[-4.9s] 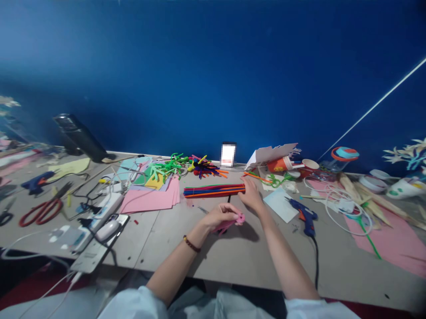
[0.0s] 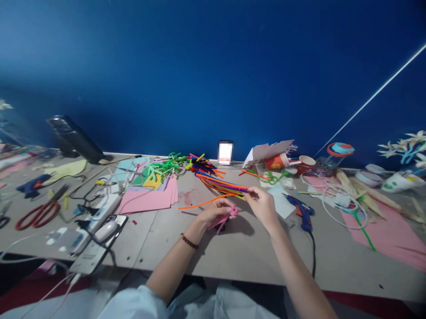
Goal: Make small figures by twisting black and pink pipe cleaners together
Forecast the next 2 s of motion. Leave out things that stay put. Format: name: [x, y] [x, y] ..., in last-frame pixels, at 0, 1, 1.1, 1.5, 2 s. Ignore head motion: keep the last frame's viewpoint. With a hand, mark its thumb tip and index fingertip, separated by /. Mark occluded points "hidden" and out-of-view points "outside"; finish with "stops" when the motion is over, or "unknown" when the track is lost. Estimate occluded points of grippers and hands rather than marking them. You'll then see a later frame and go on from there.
left hand: [231, 211]/[232, 207] [229, 207]/[231, 205] [229, 206]/[230, 205] [229, 209]/[231, 206] [233, 219]/[236, 215]
right hand: [245, 193]/[246, 195] [246, 200]/[248, 198] [246, 198]/[248, 197] [257, 198]/[251, 196] [252, 201]/[247, 197]

